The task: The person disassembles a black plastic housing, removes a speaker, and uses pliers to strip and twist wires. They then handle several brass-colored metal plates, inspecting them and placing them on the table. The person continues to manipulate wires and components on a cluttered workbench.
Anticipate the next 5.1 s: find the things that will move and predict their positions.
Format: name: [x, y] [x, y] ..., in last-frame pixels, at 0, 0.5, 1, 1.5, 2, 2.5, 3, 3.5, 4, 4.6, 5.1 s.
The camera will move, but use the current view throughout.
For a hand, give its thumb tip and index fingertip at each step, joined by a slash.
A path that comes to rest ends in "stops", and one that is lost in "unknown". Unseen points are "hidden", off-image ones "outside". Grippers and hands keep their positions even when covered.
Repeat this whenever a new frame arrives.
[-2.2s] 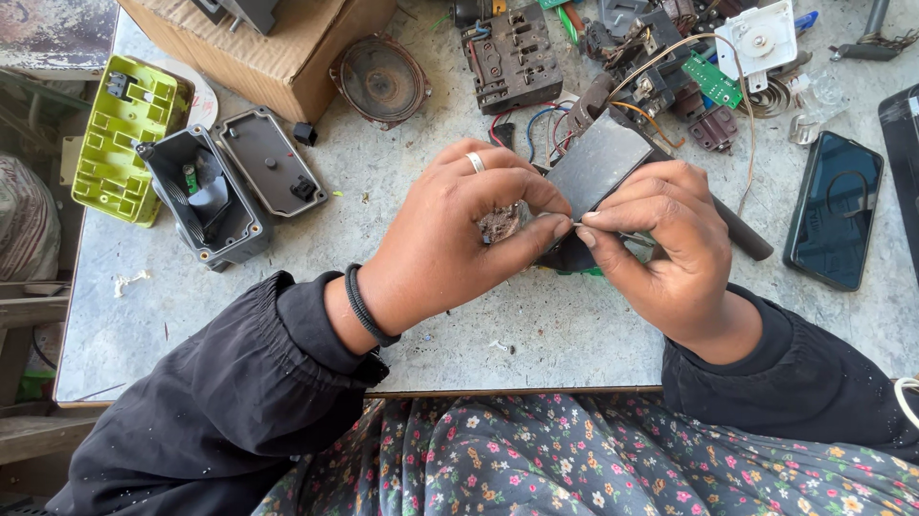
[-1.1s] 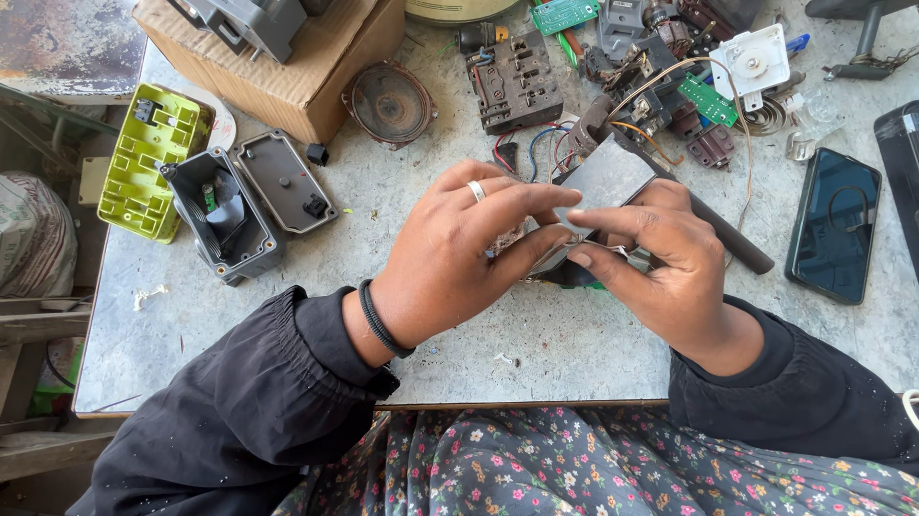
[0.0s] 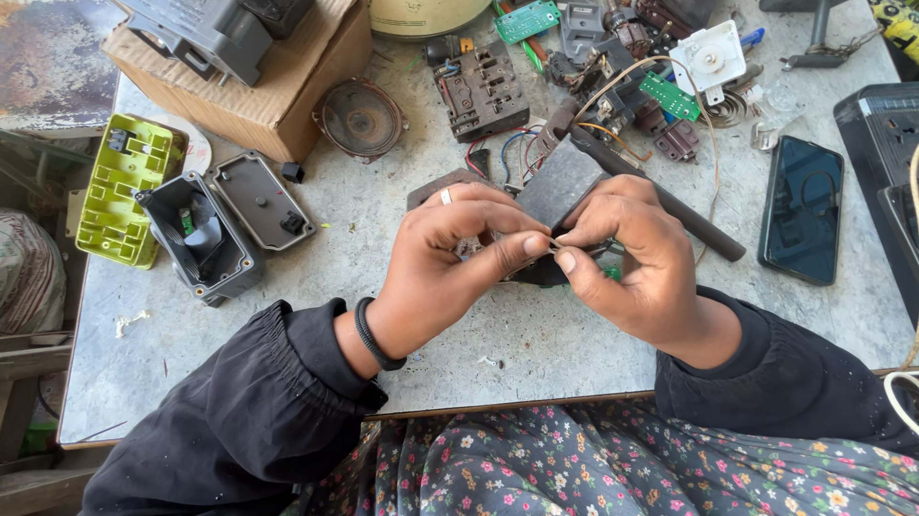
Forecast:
thin white wire: [553, 247] [537, 240] [532, 246] [534, 237] [534, 235] [545, 239] [554, 248] [540, 237] [546, 258] [530, 275] [542, 280]
left hand: [535, 250]/[531, 240] [533, 243]/[531, 217] [518, 244]/[522, 232] [515, 234]/[520, 221] [539, 270]/[545, 214] [531, 268]/[550, 216] [526, 254]/[545, 242] [528, 236]/[546, 212] [531, 252]/[538, 245] [524, 243]/[545, 254] [525, 270]/[530, 267]
right hand: [567, 253]/[575, 246] [548, 253]/[558, 244] [553, 251]/[557, 239] [557, 243]/[568, 235] [561, 238]/[576, 222] [557, 250]/[553, 250] [564, 256]/[553, 267] [551, 263]/[544, 259] [558, 257]/[554, 259] [542, 288]/[543, 290] [558, 281]/[551, 290]

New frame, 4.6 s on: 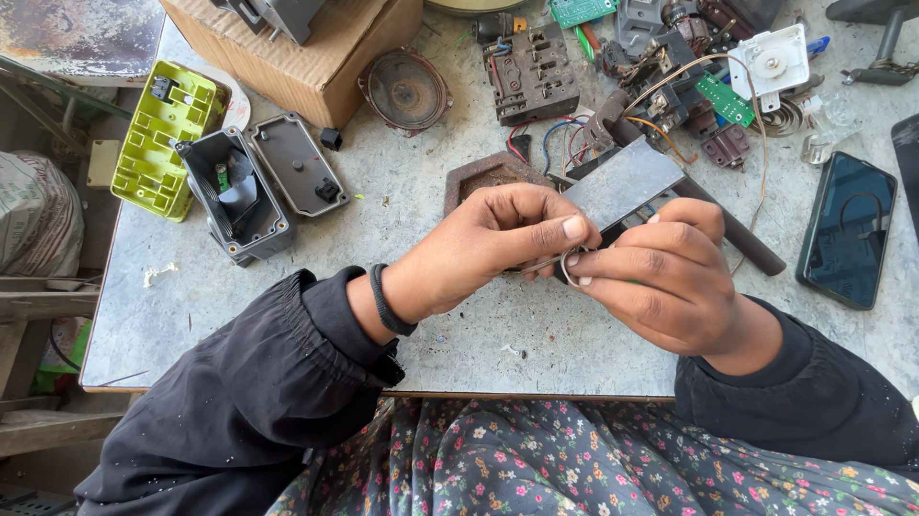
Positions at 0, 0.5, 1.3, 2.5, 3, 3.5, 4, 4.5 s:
black plastic housing: [617, 198] [613, 202] [627, 206] [635, 207] stops
thin white wire: [572, 264] [582, 270] [595, 242] [595, 250] [607, 258] [591, 244] [590, 249] [592, 252]
left hand: [573, 229]/[589, 244] [567, 258]/[572, 255] [581, 219]/[591, 208] [602, 265]/[583, 246] [603, 269]/[591, 250] [577, 228]/[590, 208] [593, 259]/[602, 245] [584, 249]/[591, 244]
right hand: [579, 279]/[585, 281] [597, 274]/[593, 281] [599, 258]/[611, 256] [591, 264]/[620, 246] [586, 273]/[617, 254] [596, 261]/[626, 251] [590, 275]/[627, 253] [585, 277]/[614, 268]

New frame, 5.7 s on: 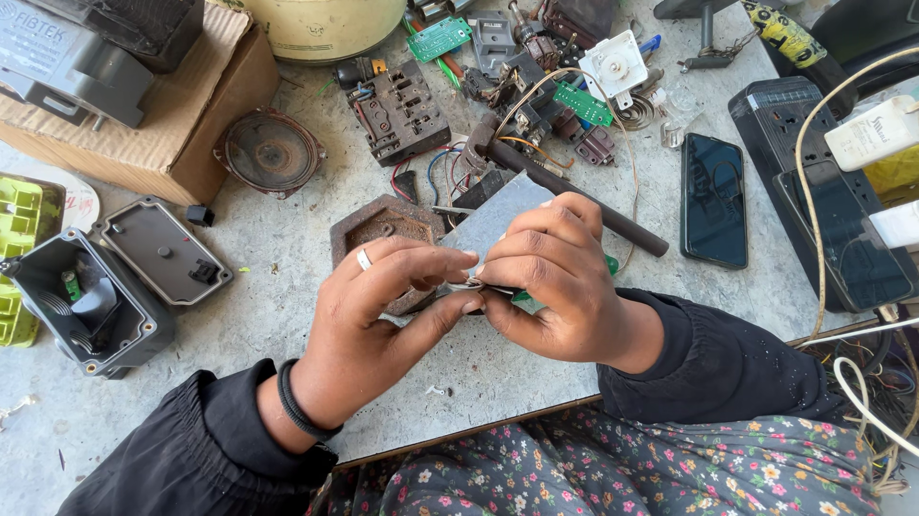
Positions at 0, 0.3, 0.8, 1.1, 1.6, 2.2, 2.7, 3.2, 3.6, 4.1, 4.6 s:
black plastic housing: [497, 229] [496, 228] [494, 229] [496, 227] [503, 223] [500, 227] [501, 244] [487, 232] [486, 234] [478, 242] [478, 242]
thin white wire: [471, 280] [472, 277] [470, 282] [465, 273] [464, 274] [463, 275] [478, 289] [484, 290] [479, 277] [486, 299] [522, 331]
left hand: [474, 310]/[462, 265] [464, 302]/[458, 272] [458, 294]/[454, 281] [464, 295]/[448, 292] [469, 302]/[455, 288] [451, 273]/[447, 262] [460, 282]/[450, 281] [463, 298]/[459, 299] [452, 298]/[457, 298] [458, 294]/[471, 287] [448, 267]/[448, 219]
right hand: [479, 293]/[487, 271] [475, 281]/[483, 269] [456, 304]/[485, 282] [474, 277]/[482, 266] [479, 283]/[479, 272] [470, 296]/[473, 276] [612, 116]/[614, 115] [476, 311]/[487, 284] [475, 278]/[480, 271] [514, 243]/[521, 240] [564, 88]/[553, 53]

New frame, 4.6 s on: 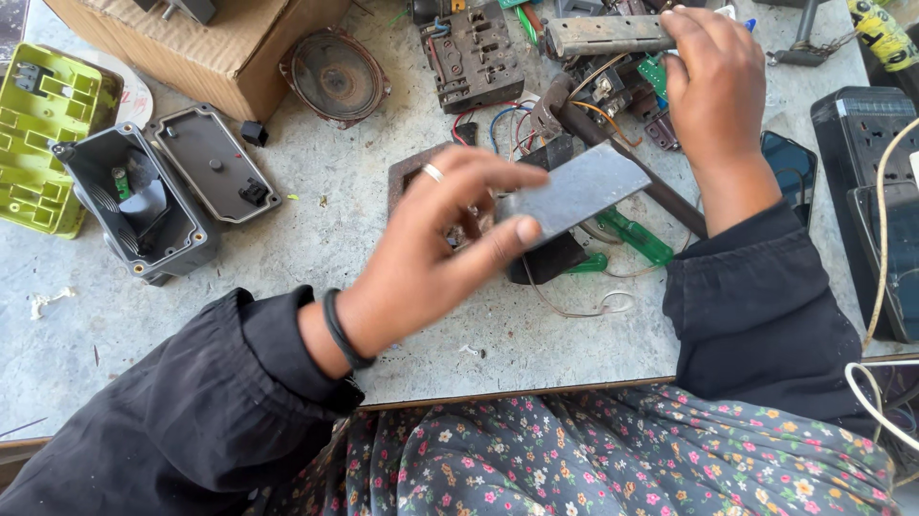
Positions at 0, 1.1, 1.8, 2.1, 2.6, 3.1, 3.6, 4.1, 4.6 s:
black plastic housing: [566, 209] [566, 209] [566, 209] [556, 279] [601, 183] [614, 209] stops
large brass hinge: [615, 34] outside [477, 239] [453, 229] [440, 214] [460, 200] [469, 198] [477, 183] [476, 188]
left hand: [537, 229]/[541, 177] [529, 234]/[529, 130] [501, 302]/[512, 195] [475, 266]/[493, 181] [462, 226]/[481, 174] [476, 228]/[487, 169] [482, 233]/[488, 161] [465, 218]/[480, 211] [466, 217]/[482, 225]
right hand: [663, 57]/[664, 15] [787, 11]/[765, 22] [598, 221]/[569, 190] [579, 288]/[546, 215] [646, 175]/[648, 124] [512, 297]/[522, 199] [529, 278]/[523, 211] [586, 212]/[564, 216] [606, 195]/[564, 211]

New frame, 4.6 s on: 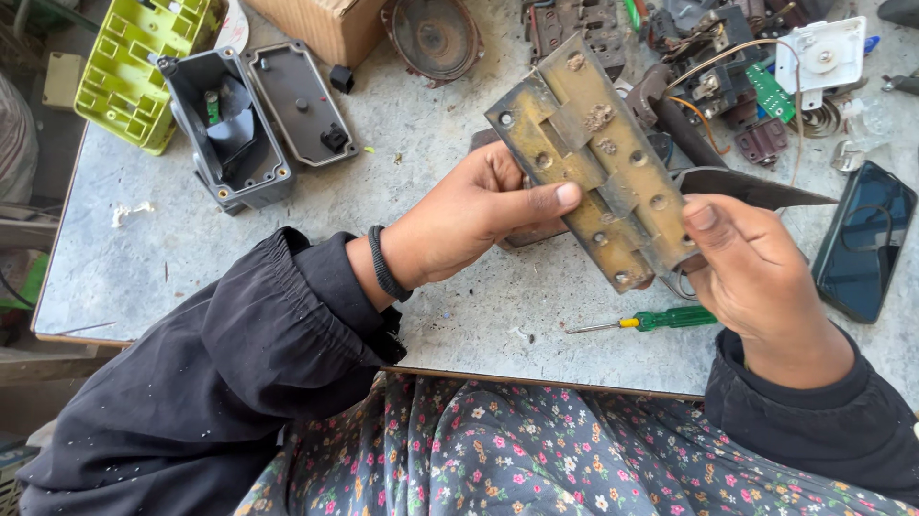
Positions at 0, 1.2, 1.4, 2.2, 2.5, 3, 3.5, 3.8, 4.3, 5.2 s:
thin white wire: [681, 316] [681, 316] [681, 316] [708, 207] [674, 228] [697, 192] [696, 193] [709, 195] [700, 191] [680, 225]
large brass hinge: [595, 165] [532, 190] [528, 187] [505, 161] stops
left hand: [571, 195]/[579, 207] [498, 109]/[481, 96] [500, 99]/[492, 63] [582, 202]/[614, 141] [642, 276]/[670, 226] [680, 180]/[681, 163] [668, 198]/[671, 181] [676, 206]/[701, 169] [666, 212]/[694, 177] [646, 217]/[666, 193]
right hand: [711, 203]/[656, 213] [771, 182]/[785, 148] [772, 193]/[788, 150] [698, 253]/[729, 180] [663, 248]/[686, 222] [688, 221]/[726, 181] [684, 226]/[712, 194] [689, 226]/[710, 199] [701, 223]/[702, 202] [688, 231]/[701, 212]

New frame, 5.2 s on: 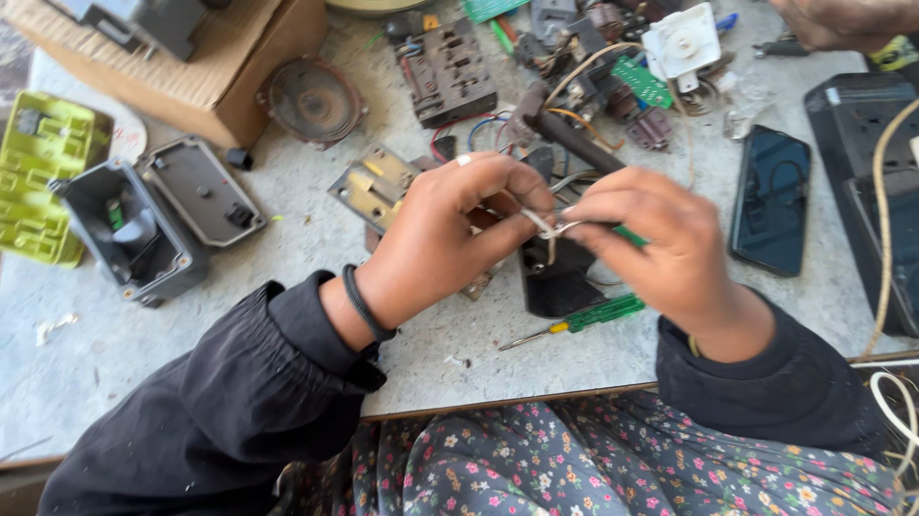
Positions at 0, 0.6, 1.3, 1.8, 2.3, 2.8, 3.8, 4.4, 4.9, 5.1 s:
thin white wire: [549, 229] [587, 246] [571, 329] stops
small brass hinge: hidden [739, 88] [620, 171] [563, 189] [534, 169] [540, 191] [552, 181] [539, 175] [532, 179] [532, 178]
left hand: [529, 226]/[537, 202] [543, 248]/[573, 213] [544, 220]/[556, 166] [546, 224]/[542, 144] [546, 209]/[531, 138] [492, 157]/[536, 129] [535, 185]/[544, 153] [526, 183]/[521, 133] [537, 197]/[523, 107] [534, 203]/[527, 108]
right hand: [573, 229]/[576, 210] [737, 123]/[758, 74] [649, 181]/[641, 190] [569, 228]/[596, 181] [555, 220]/[559, 188] [572, 209]/[568, 186] [592, 196]/[591, 188] [577, 207]/[581, 194] [569, 213]/[573, 197] [571, 216]/[571, 198]

